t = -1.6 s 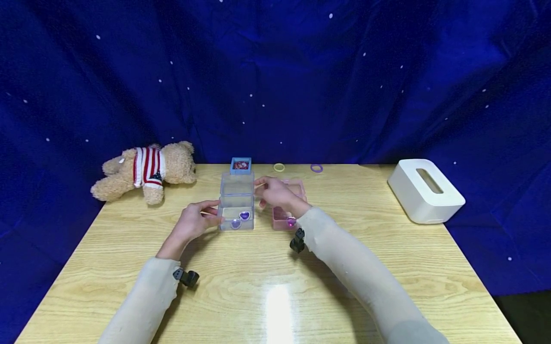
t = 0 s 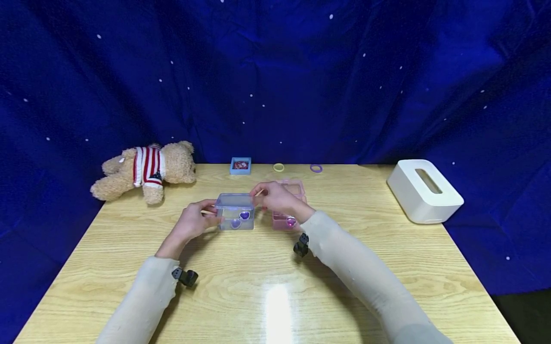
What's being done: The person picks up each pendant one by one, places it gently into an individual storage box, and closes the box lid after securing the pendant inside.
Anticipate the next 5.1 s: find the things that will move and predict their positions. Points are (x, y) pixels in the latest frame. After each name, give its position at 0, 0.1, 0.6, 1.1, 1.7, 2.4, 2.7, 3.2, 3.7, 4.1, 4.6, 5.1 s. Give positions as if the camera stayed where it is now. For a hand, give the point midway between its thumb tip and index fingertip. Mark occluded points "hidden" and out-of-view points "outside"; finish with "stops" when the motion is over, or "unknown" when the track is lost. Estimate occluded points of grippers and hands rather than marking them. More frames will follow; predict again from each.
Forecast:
left hand: (227, 208) (226, 207) (225, 206) (226, 205) (221, 199) (259, 200) (270, 204) (277, 208) (281, 209) stops
right hand: (256, 199) (256, 198) (255, 204) (254, 204) (267, 194) (298, 183) (304, 185) (305, 189) (306, 188) (307, 187) (308, 187) (313, 182)

